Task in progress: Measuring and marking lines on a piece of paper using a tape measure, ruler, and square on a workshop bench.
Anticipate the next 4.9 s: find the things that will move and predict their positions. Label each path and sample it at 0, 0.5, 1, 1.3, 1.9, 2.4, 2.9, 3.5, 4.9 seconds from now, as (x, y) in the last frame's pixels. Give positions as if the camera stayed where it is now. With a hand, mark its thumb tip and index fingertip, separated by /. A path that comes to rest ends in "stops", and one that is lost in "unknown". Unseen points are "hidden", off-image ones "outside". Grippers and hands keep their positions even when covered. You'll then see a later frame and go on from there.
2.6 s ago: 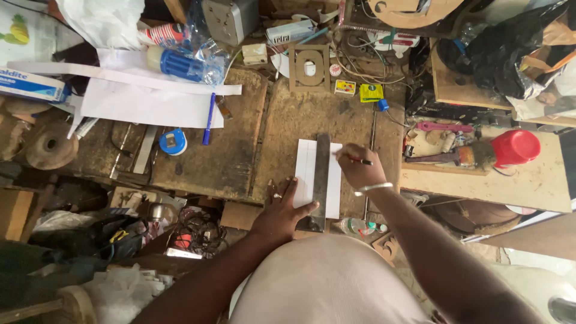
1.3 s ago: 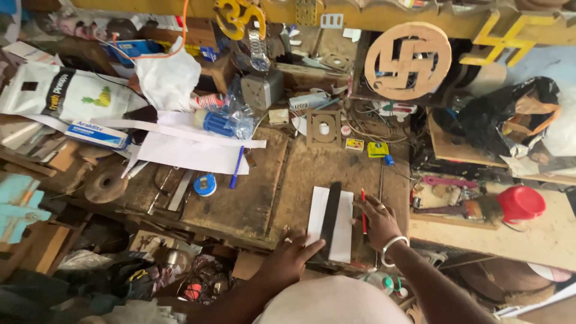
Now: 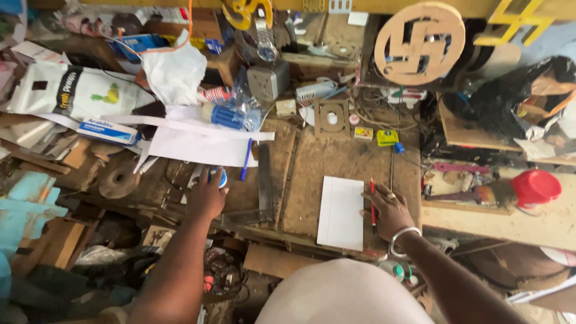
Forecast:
blue tape measure: (220, 179) (225, 165) (340, 236) (348, 242) (294, 185) (297, 185) (300, 190) (302, 191) (325, 193)
red and black pencil: (373, 204) (385, 210) (372, 241) (387, 246) (454, 217) (438, 215) (434, 211) (429, 208) (421, 206)
left hand: (227, 190)/(220, 168) (229, 167)/(230, 161) (349, 243)/(347, 226) (363, 260)/(358, 223) (307, 188)/(295, 186) (307, 186)/(295, 183) (306, 189)/(295, 186) (307, 192)/(295, 187) (328, 194)/(318, 187)
right hand: (363, 212)/(365, 194) (373, 211)/(376, 197) (350, 244)/(355, 238) (361, 246)/(368, 243) (435, 206)/(440, 205) (427, 202)/(433, 200) (422, 204)/(429, 198) (420, 203)/(423, 199) (410, 202)/(416, 200)

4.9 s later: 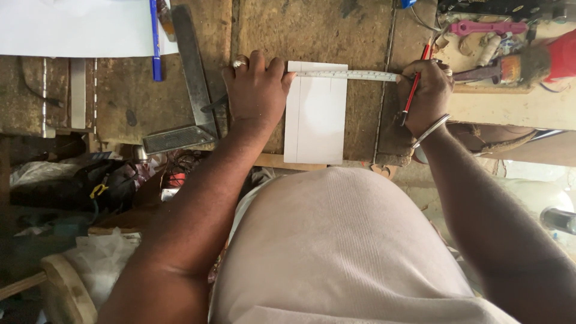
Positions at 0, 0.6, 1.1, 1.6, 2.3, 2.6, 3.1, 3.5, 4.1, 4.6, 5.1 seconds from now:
red and black pencil: (415, 84) (418, 80) (383, 80) (383, 83) (384, 84) (380, 85) (377, 87) stops
right hand: (401, 78)/(409, 76) (403, 81)/(412, 73) (362, 71)/(355, 66) (358, 76)/(358, 74) (360, 79)/(359, 78) (357, 81)/(358, 81) (355, 83)/(355, 81) (353, 83)/(354, 82) stops

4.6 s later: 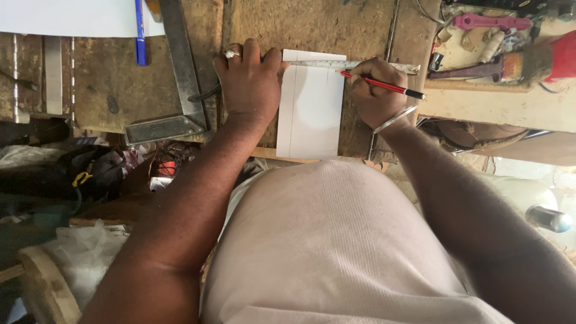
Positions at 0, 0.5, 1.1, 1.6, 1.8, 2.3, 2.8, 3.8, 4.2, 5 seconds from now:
white rectangular sheet with pencil lines: (311, 105) (311, 105) (311, 105) (311, 105) (311, 105) (316, 94) (324, 94) (359, 168) (372, 176) (374, 180)
blue tape measure: (282, 64) (282, 65) (278, 62) (294, 73) (277, 72) (231, 67) stops
red and black pencil: (380, 84) (379, 86) (379, 70) (354, 84) (377, 82) (357, 104) (350, 99) (483, 137) outside outside
left hand: (285, 67)/(271, 59) (284, 66)/(271, 62) (284, 65)/(271, 58) (317, 79)/(296, 43) (298, 68)/(275, 40) (316, 93)/(290, 73) (307, 71)/(308, 76) (278, 57)/(348, 64) (307, 60)/(372, 72) (312, 72)/(377, 82)
right hand: (357, 77)/(356, 76) (356, 78)/(355, 77) (370, 61)/(367, 54) (347, 68)/(346, 68) (360, 79)/(364, 66) (342, 110)/(345, 86) (338, 99)/(344, 76) (463, 118)/(443, 89) (511, 133)/(501, 117) (512, 117)/(507, 98)

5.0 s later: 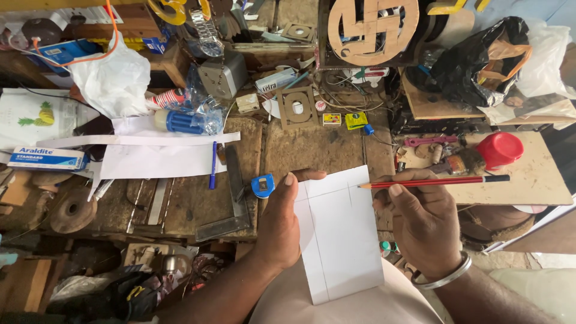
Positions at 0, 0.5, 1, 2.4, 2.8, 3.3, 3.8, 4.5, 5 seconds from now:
white rectangular sheet with pencil lines: (337, 233) (337, 235) (336, 235) (335, 235) (333, 233) (337, 231) (323, 208) (331, 203) (329, 208)
red and black pencil: (433, 182) (435, 185) (431, 174) (427, 183) (438, 165) (424, 209) (425, 203) (399, 218) (371, 234)
left hand: (286, 176)/(322, 180) (289, 182)/(323, 184) (287, 181)/(322, 184) (285, 179)/(322, 182) (277, 173)/(320, 178) (289, 180)/(320, 184) (291, 171)/(298, 173) (282, 185)/(274, 174) (276, 200)/(266, 178)
right hand: (397, 189)/(392, 181) (397, 192)/(393, 184) (393, 180)/(392, 176) (391, 188)/(388, 187) (407, 167)/(408, 160) (408, 207)/(399, 195) (407, 196)/(398, 184) (378, 210)/(378, 206) (361, 229)/(365, 223)

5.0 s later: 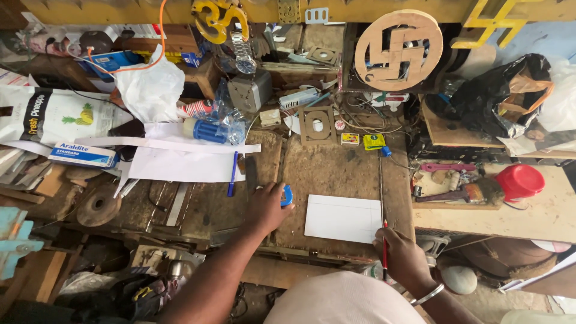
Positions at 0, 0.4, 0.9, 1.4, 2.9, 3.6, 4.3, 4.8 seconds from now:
blue tape measure: (284, 195) (323, 221) (332, 245) (298, 217) stops
red and black pencil: (385, 248) (390, 245) (386, 252) (432, 238) (404, 233) (415, 240) (412, 243) (409, 244)
left hand: (292, 206)/(283, 184) (327, 225)/(326, 216) (350, 257)/(334, 232) (304, 218)/(289, 214) (305, 219)/(295, 216) stops
right hand: (376, 242)/(380, 236) (368, 238)/(364, 230) (362, 253)/(368, 248) (418, 228)/(422, 227) (387, 224)/(380, 216) (390, 228)/(391, 226) (387, 234)/(388, 232) (385, 236)/(385, 234)

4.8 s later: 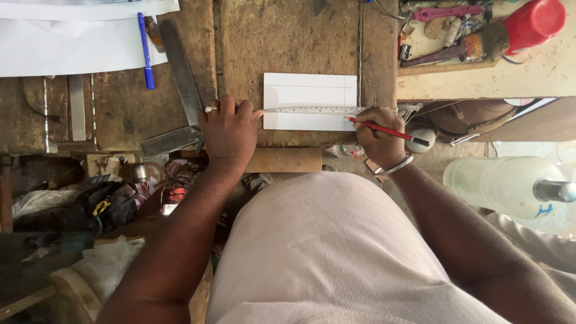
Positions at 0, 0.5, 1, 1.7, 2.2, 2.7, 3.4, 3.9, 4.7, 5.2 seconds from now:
metal try square: (186, 90) (186, 90) (186, 90) (186, 90) (186, 90) (186, 90) (186, 90) (186, 90) (186, 91) (236, 93)
blue tape measure: (254, 112) (255, 113) (254, 113) (255, 113) (254, 113) (254, 115) (253, 116) (243, 106) (227, 90) (227, 90)
red and black pencil: (387, 131) (380, 130) (378, 131) (376, 133) (382, 128) (387, 127) (382, 126) (347, 117) (355, 121) (354, 120)
left hand: (260, 114)/(247, 111) (261, 115)/(246, 111) (262, 116)/(247, 112) (262, 116)/(247, 112) (262, 116)/(246, 112) (262, 116)/(246, 113) (261, 116)/(246, 115) (306, 110)/(275, 97) (206, 148)/(180, 117) (263, 169)/(247, 142)
right hand: (360, 123)/(360, 120) (352, 123)/(356, 121) (352, 125)/(353, 122) (354, 124)/(353, 122) (354, 123)/(352, 120) (360, 119)/(362, 117) (375, 111)/(369, 100) (329, 115)/(335, 97) (337, 148)/(345, 99) (335, 149)/(345, 100)

